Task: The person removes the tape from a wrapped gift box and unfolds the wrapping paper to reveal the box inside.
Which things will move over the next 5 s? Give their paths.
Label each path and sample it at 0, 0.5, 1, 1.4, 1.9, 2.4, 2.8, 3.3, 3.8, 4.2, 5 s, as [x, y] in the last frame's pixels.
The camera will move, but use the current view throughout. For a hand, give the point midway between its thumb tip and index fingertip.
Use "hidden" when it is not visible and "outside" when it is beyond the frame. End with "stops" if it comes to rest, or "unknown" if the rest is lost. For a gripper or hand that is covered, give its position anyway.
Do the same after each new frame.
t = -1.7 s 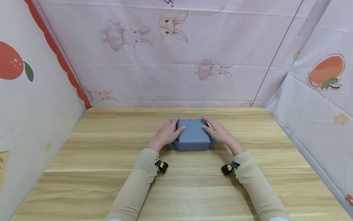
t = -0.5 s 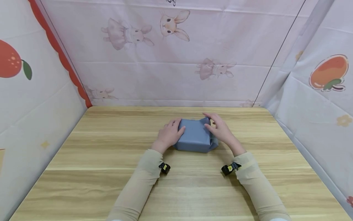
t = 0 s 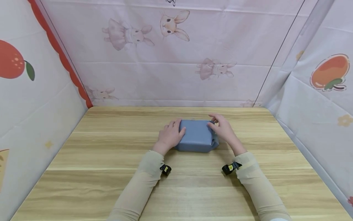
left hand: [181, 123] [181, 123] [181, 122] [181, 122] [181, 122] [186, 120] [191, 118] [190, 116] [190, 117] [189, 119] [184, 130]
right hand: [206, 119] [206, 116] [201, 113] [198, 112] [202, 113] [205, 117] [205, 117] [204, 117] [204, 117] [204, 118] [206, 124]

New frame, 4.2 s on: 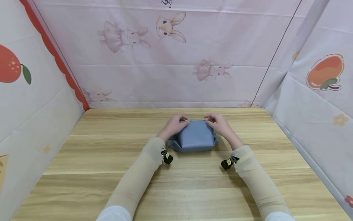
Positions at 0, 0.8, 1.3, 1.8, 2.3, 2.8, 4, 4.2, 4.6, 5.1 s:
gray-blue wrapping paper: [195, 136] [194, 142] [196, 148] [194, 158] [192, 164] [193, 162] stops
left hand: [187, 120] [182, 132] [179, 149] [175, 170] [173, 174] [176, 175] [169, 165] unknown
right hand: [202, 119] [204, 125] [217, 148] [217, 170] [207, 169] [203, 162] [213, 176] [213, 177] [213, 169] [204, 132]

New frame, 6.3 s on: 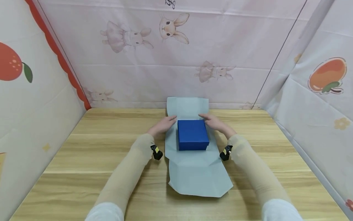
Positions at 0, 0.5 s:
left hand: [174, 117] [175, 128]

